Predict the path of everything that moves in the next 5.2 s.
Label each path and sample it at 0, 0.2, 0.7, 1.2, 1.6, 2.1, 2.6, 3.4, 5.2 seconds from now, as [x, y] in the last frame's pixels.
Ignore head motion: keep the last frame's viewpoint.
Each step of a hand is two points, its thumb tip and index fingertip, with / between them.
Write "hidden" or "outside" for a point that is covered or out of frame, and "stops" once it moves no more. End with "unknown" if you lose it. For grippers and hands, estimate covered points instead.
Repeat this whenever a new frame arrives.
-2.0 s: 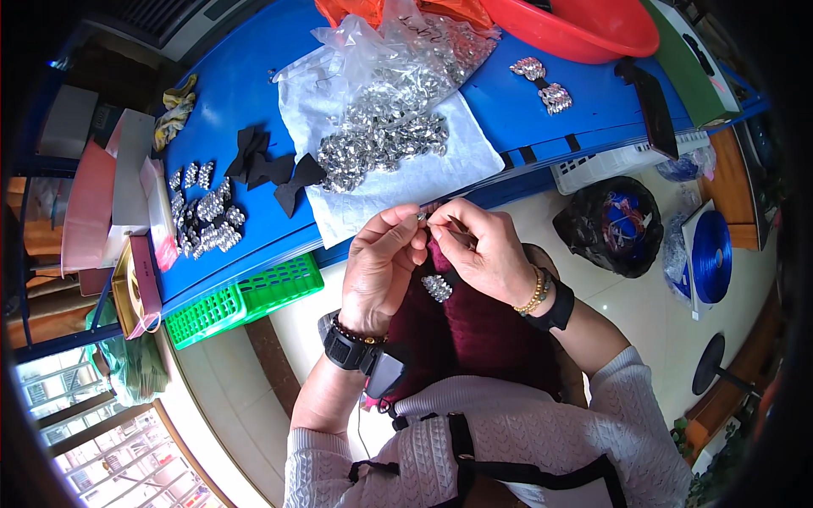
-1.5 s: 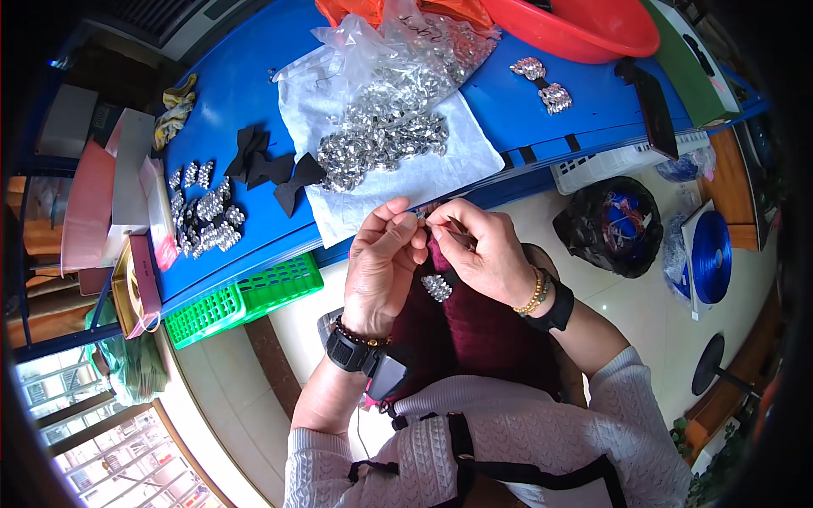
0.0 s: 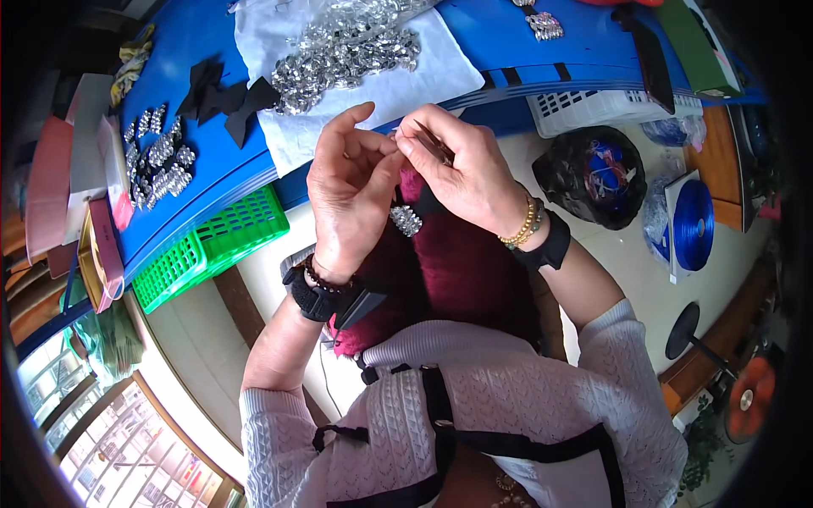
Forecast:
black bow with rhinestones: [417, 212] [417, 212] [417, 212] [417, 212] [417, 212] [417, 212] [417, 212] [417, 212] [348, 303]
metal thread snips: [434, 145] [440, 145] [480, 137] [464, 143] [452, 148] [439, 154] [437, 154] [434, 160] hidden
sewing needle with thread: [395, 136] [398, 137] [413, 128] [402, 130] [394, 131] [393, 143] [394, 142] [401, 148] hidden
silver rhinestone bead: hidden hidden hidden hidden [376, 127] [384, 142] [385, 137] hidden hidden
left hand: [396, 158]/[370, 106] [397, 163]/[369, 107] [355, 129]/[357, 116] [344, 92]/[343, 85] [359, 121]/[369, 115] [367, 139]/[387, 130] [371, 140]/[383, 127] [403, 169]/[408, 161] [349, 268]/[346, 267]
right hand: [404, 143]/[409, 138] [407, 131]/[413, 132] [436, 129]/[435, 131] unknown

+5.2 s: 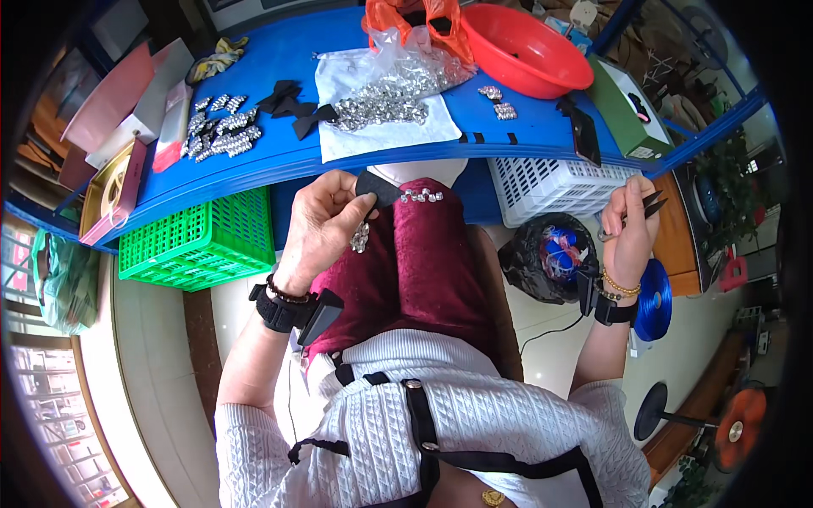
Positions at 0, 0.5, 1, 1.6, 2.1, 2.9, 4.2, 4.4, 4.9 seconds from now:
black bow with rhinestones: [370, 206] [366, 205] [384, 202] [411, 219] [411, 222] [413, 225] [405, 236] [401, 248] [398, 248]
metal thread snips: hidden [653, 209] [663, 214] [485, 221] [478, 219] [469, 215] [477, 219] [477, 221] [502, 207]
sewing needle with thread: hidden hidden hidden [441, 204] [436, 205] [430, 207] [436, 221] [440, 222] [507, 198]
left hand: [371, 198]/[369, 197] [366, 202]/[364, 203] [381, 206]/[384, 204] [408, 216]/[410, 211] [407, 215]/[410, 210] [406, 220]/[408, 215] [424, 254]/[413, 201] [416, 254]/[418, 223] [374, 260]/[397, 245]

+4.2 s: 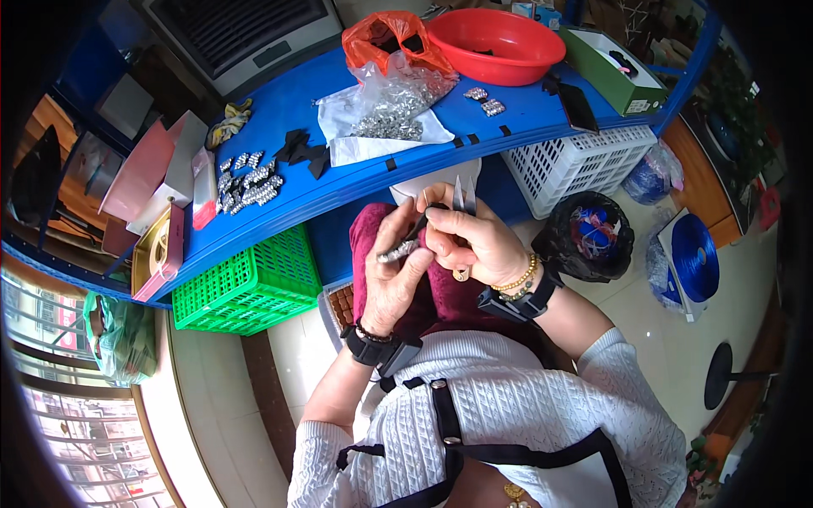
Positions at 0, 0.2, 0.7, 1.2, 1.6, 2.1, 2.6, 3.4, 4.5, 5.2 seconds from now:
black bow with rhinestones: [412, 237] [409, 248] [413, 251] [400, 268] [438, 281] [446, 281] [448, 279] [453, 271] [440, 272] [436, 281]
metal thread snips: [464, 206] [465, 208] [488, 192] [568, 161] [575, 220] [577, 266] [562, 298] [560, 308] [476, 265] [506, 253]
sewing needle with thread: [428, 216] [434, 217] [491, 183] [537, 156] hidden hidden hidden hidden hidden hidden
left hand: [434, 250]/[415, 207] [425, 251]/[418, 223] [395, 266]/[409, 248] [392, 273]/[398, 260] [436, 280]/[435, 277] [434, 268]/[430, 283] [463, 279]/[442, 297] [451, 274]/[445, 282] [430, 271]/[442, 270] [436, 277]/[451, 286]
right hand: [437, 208]/[422, 207] [442, 208]/[427, 210] [462, 183]/[453, 192] [550, 146]/[540, 151] [568, 220]/[566, 225] [561, 258]/[562, 265] [546, 288]/[547, 294] [543, 302]/[546, 309] [451, 281]/[458, 280] [486, 266]/[489, 269]

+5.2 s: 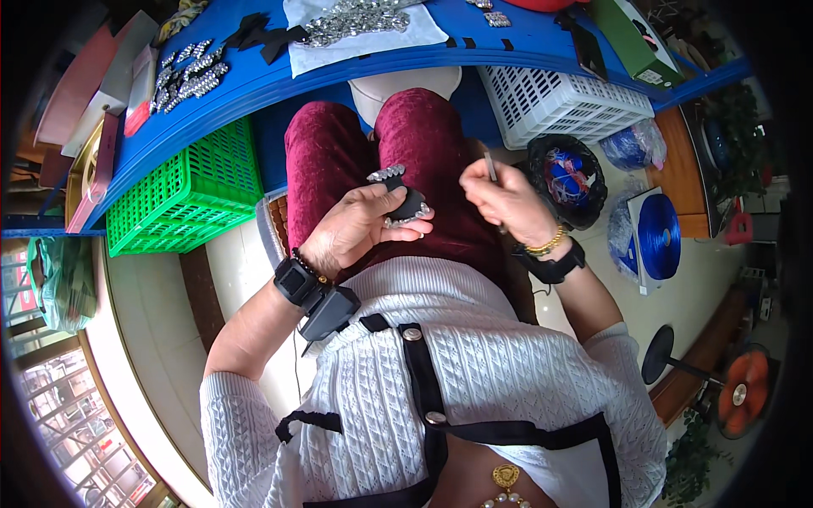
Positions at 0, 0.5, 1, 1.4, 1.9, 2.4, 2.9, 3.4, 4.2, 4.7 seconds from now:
metal thread snips: [492, 175] [549, 194] [536, 205] [545, 218] [534, 227] [529, 229] [526, 231] [523, 233] stops
left hand: [402, 189]/[419, 203] [387, 191]/[406, 205] [410, 203]/[419, 208] [412, 202]/[414, 204] [421, 214]/[421, 210] [423, 212]/[418, 210] [427, 212]/[421, 211] [429, 204]/[425, 209] [433, 203]/[432, 206] [426, 194]/[429, 201]
right hand: [465, 186]/[467, 189] [532, 187]/[532, 192] [517, 203]/[521, 211] [528, 216]/[531, 222] [518, 228]/[521, 234] [514, 231]/[516, 237] unknown

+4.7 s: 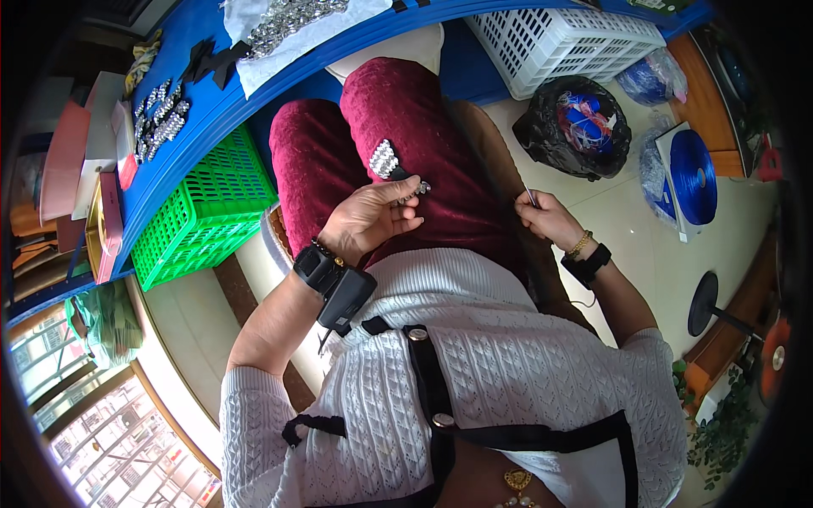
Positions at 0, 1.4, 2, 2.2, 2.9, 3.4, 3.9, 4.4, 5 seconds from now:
black bow with rhinestones: [395, 171] [244, 261] [321, 322] [317, 322] [293, 329] [291, 330] [295, 329] [299, 322] [289, 300]
metal thread snips: [532, 199] [477, 125] [495, 102] [406, 148] [276, 305] [272, 306] [281, 301] [286, 294] [319, 250]
sewing needle with thread: hidden hidden hidden hidden [258, 313] [258, 312] [267, 308] [274, 300] [310, 278]
left hand: [411, 179]/[418, 185] [269, 263]/[260, 254] [310, 313]/[299, 302] [306, 314]/[292, 304] [285, 309]/[264, 314] [284, 309]/[262, 315] [287, 308]/[266, 311] [290, 305]/[273, 303] [299, 292]/[305, 280]
right hand: [518, 208]/[518, 209] [447, 142]/[455, 148] [448, 125]/[458, 131] [362, 183]/[368, 182] [271, 303]/[267, 297] [267, 293]/[255, 299] [273, 281]/[264, 292] [277, 273]/[268, 283] [319, 271]/[314, 274]

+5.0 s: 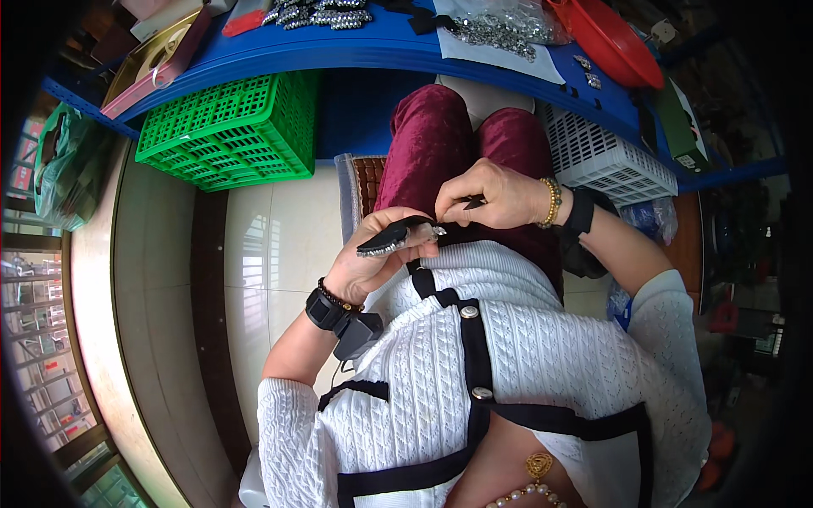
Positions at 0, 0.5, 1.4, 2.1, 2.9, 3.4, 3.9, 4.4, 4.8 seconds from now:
black bow with rhinestones: [398, 234] [451, 201] [485, 196] [467, 189] [450, 182] [449, 184] [414, 160] [430, 161] [443, 169]
metal thread snips: [471, 202] [499, 210] [526, 217] [535, 227] [507, 213] [489, 204] [537, 200] [541, 219] [492, 197]
sewing needle with thread: [438, 222] hidden hidden hidden [495, 188] [465, 193] [468, 190] stops
left hand: [422, 229]/[430, 222] [450, 205]/[460, 213] [495, 219]/[497, 214] unknown
right hand: [453, 219]/[449, 219] [469, 216]/[467, 217] [500, 215]/[502, 210] [513, 223]/[507, 221] [504, 214]/[502, 196] [473, 191]/[475, 186] [508, 197]/[505, 206] [518, 218]/[521, 223] [478, 191]/[481, 185]

